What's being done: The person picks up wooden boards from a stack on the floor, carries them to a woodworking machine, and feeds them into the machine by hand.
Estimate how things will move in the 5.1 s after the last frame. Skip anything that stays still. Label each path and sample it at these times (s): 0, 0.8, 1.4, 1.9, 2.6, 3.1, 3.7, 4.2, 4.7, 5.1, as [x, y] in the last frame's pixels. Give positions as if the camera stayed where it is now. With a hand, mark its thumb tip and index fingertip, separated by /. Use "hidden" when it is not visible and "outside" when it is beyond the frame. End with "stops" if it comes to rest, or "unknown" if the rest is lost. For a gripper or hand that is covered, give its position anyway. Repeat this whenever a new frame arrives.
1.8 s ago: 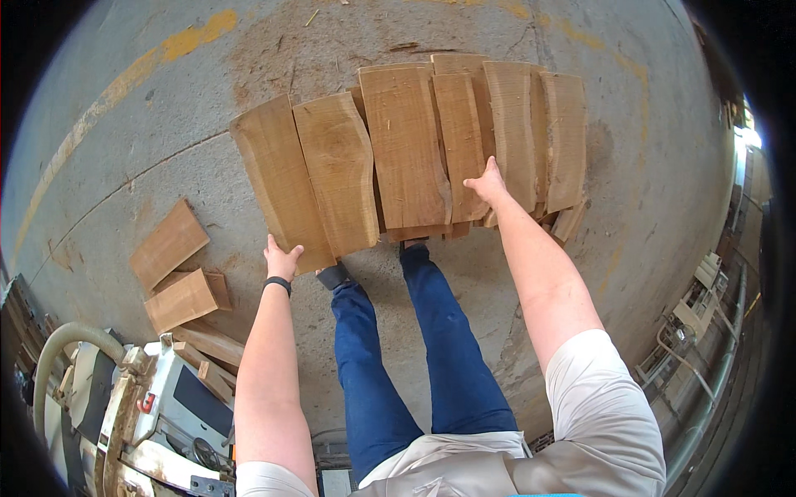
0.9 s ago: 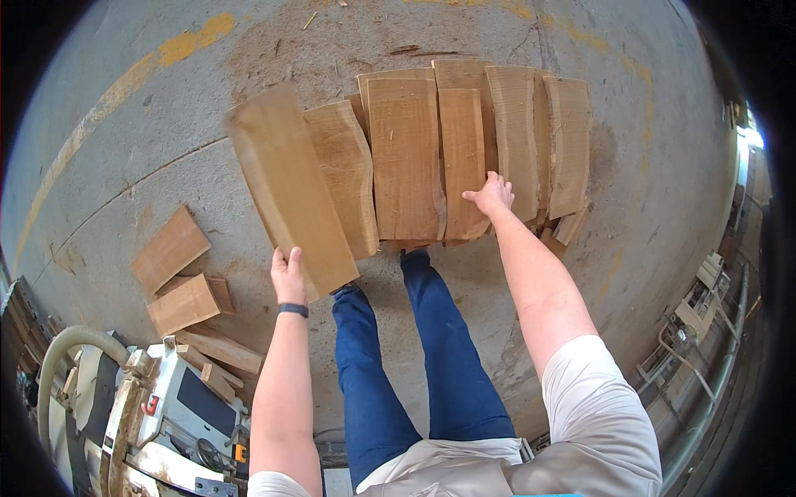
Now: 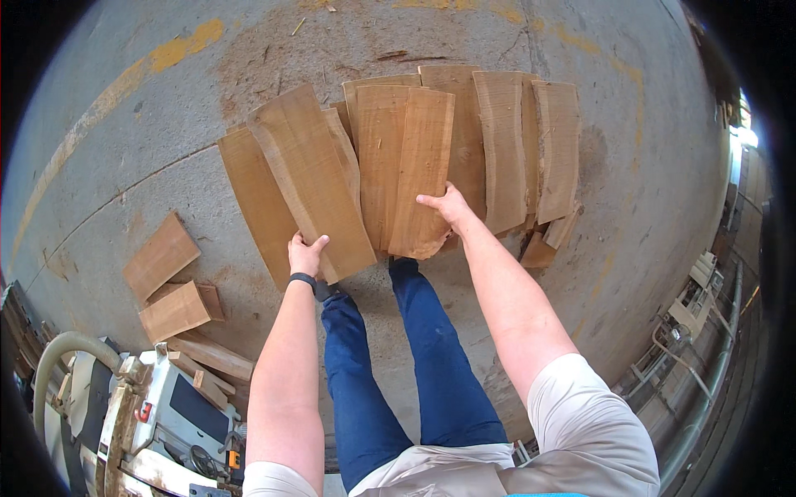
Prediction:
long wooden board with pale edge: [312, 184] [268, 318] [305, 445] [371, 458] outside outside outside outside outside outside
wavy-edged wooden board: [347, 162] hidden hidden hidden hidden outside outside outside outside outside
narrow wooden board with flared end: [423, 171] [508, 301] [484, 294] [375, 286] [235, 430] [199, 431] [190, 455] stops
wide reddish-brown wooden board: [379, 166] [492, 333] [414, 378] [338, 412] [250, 468] [216, 453] [194, 463] [194, 452] stops
left hand: [329, 238]/[310, 230] [268, 368]/[257, 361] [329, 464]/[322, 463] [401, 466]/[395, 467] outside outside outside outside outside outside
right hand: [423, 199]/[434, 188] [521, 339]/[537, 318] [507, 358]/[521, 333] [436, 424]/[445, 406] outside outside/[226, 493] outside outside outside outside

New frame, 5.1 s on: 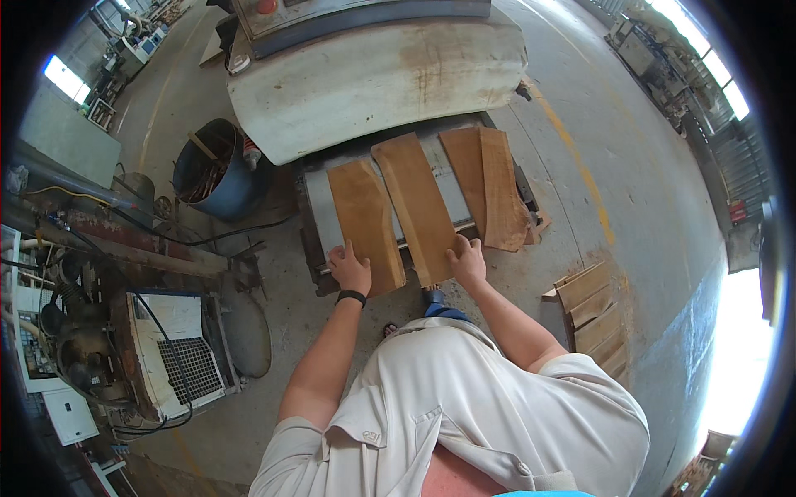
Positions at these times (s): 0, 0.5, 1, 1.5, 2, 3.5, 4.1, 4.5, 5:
long wooden board with pale edge: [419, 209] [417, 205] [410, 182] [398, 158] [394, 151] hidden hidden hidden hidden
wavy-edged wooden board: [366, 225] [366, 221] [358, 192] [349, 170] [350, 162] hidden hidden hidden hidden
narrow wooden board with flared end: [500, 190] [500, 190] [500, 190] [500, 190] [500, 190] [464, 199] [378, 221] [377, 216] [367, 196]
wide reddish-brown wooden board: [464, 171] [464, 171] [464, 171] [464, 171] [464, 171] [464, 171] [482, 185] [463, 187] [415, 184]
left hand: [363, 263]/[345, 245] [383, 291]/[382, 260] [375, 252]/[372, 224] [357, 207]/[354, 178] [351, 189]/[348, 163] [360, 291]/[354, 276] [374, 290]/[363, 264] [403, 284]/[394, 245] [367, 259]/[361, 228]
right hand: [452, 252]/[461, 237] [448, 280]/[439, 250] [435, 239]/[426, 212] [414, 192]/[406, 168] [406, 172]/[400, 149] [455, 225]/[467, 204] [497, 212]/[511, 193] [483, 226]/[495, 204] [442, 217]/[446, 189]

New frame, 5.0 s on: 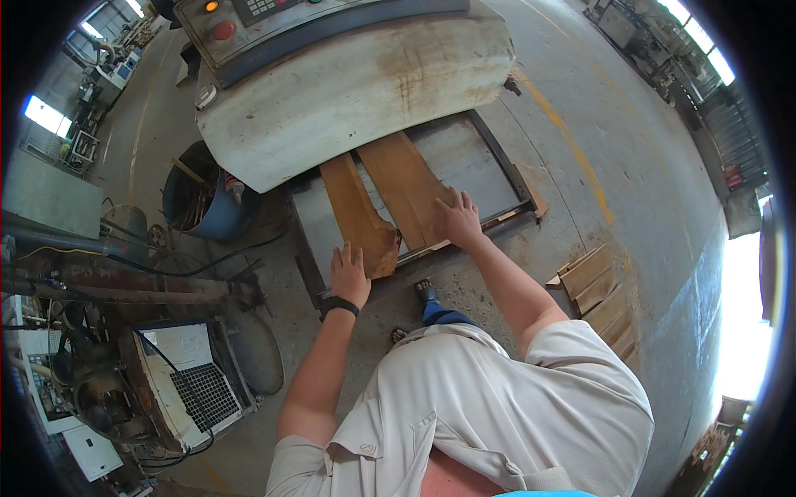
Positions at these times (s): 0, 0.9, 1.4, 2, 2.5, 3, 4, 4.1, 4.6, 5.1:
narrow wooden board with flared end: [358, 216] [338, 189] [336, 176] [324, 170] hidden hidden hidden hidden hidden hidden
wide reddish-brown wooden board: [407, 190] [397, 175] [395, 174] [383, 168] [386, 163] [379, 154] hidden hidden hidden hidden
left hand: [366, 279]/[356, 248] [346, 226]/[338, 205] [338, 204]/[329, 187] [336, 224]/[329, 211] [329, 295]/[321, 285] [331, 332]/[322, 324] [345, 373]/[339, 369] [349, 377]/[345, 372] [363, 333]/[362, 327] [442, 365]/[439, 357]
right hand: [438, 228]/[438, 198] [413, 203]/[407, 180] [409, 196]/[402, 173] [391, 170]/[394, 156] [407, 156]/[415, 152] [397, 139]/[399, 136] [509, 219]/[509, 210] [526, 262]/[526, 255] [504, 388]/[504, 386] [547, 405]/[549, 401]

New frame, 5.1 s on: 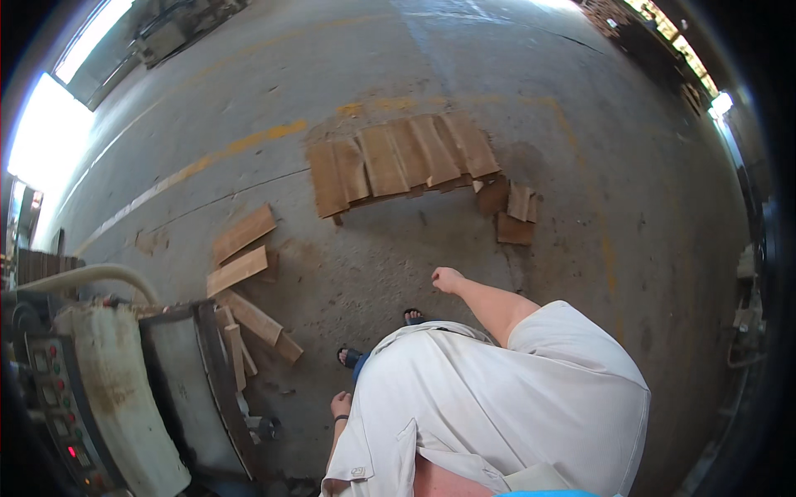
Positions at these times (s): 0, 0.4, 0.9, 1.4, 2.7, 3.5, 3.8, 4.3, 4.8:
curved bark-edged wooden board: [435, 149] [435, 149] [435, 149] [435, 149] [422, 148] [415, 134] [412, 154] [362, 136] [303, 160]
broad bark-edged wooden slab: [471, 144] [471, 144] [471, 144] [471, 144] [468, 139] [445, 137] [451, 123] [455, 118] [409, 129]
left hand: [349, 394]/[345, 392] [342, 334]/[338, 333] [335, 228]/[335, 227] [376, 204]/[373, 206] [418, 167]/[413, 168] [424, 159]/[421, 167] [405, 159]/[401, 172] [366, 149]/[376, 150] [318, 173]/[326, 167]
right hand: [433, 285]/[432, 278] [476, 285]/[477, 280] [465, 229]/[466, 226] [447, 183]/[452, 189] [478, 175]/[477, 183] [437, 175]/[430, 180] [459, 158]/[455, 165] [467, 142]/[469, 142] [439, 146]/[440, 145]

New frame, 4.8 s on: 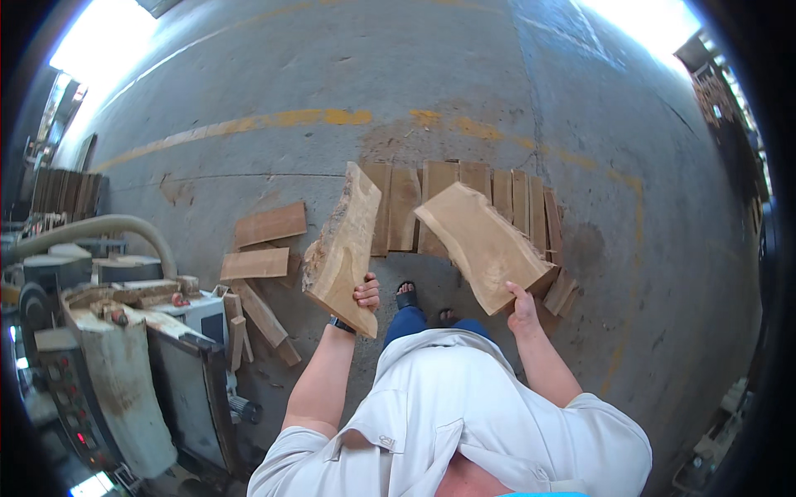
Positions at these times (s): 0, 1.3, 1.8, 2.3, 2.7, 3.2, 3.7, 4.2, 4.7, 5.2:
curved bark-edged wooden board: [345, 248] [259, 461] [250, 455] [226, 447] [209, 444] [203, 442] [196, 436] [188, 432] [183, 428] [177, 428]
broad bark-edged wooden slab: [485, 245] [254, 406] [223, 408] [191, 407] [192, 411] [192, 409] [184, 404] [176, 402] [171, 399] [167, 396]
left hand: [357, 274]/[369, 277] [278, 473]/[278, 469] [265, 468]/[267, 463] [242, 458]/[248, 457] [230, 454]/[226, 458] [252, 456]/[230, 450] [234, 449]/[215, 442] [218, 444]/[200, 435] [208, 438]/[190, 429] [202, 437]/[187, 432]
right hand: [508, 284]/[510, 273] [307, 414]/[301, 397] [261, 413]/[259, 400] [236, 399]/[214, 403] [234, 407]/[216, 412] [240, 412]/[219, 412] [219, 401]/[201, 401] [204, 399]/[188, 397] [194, 395]/[180, 393] [184, 393]/[172, 388]

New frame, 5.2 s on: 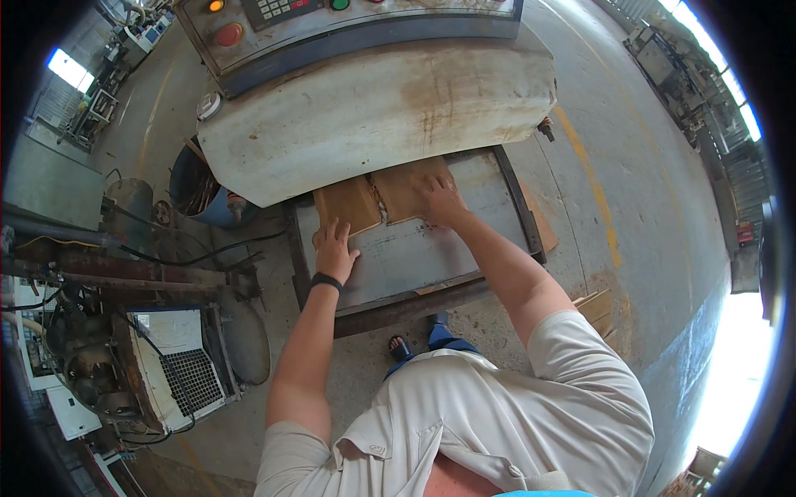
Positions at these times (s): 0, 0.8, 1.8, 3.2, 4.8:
left hand: [353, 254]/[346, 226] [336, 369]/[331, 362] [377, 373]/[373, 364] [561, 308]/[557, 303] [565, 319]/[561, 318]
right hand: [423, 213]/[418, 188] [427, 228]/[424, 210] [492, 409]/[496, 403] [564, 400]/[562, 400] [581, 346]/[574, 345]

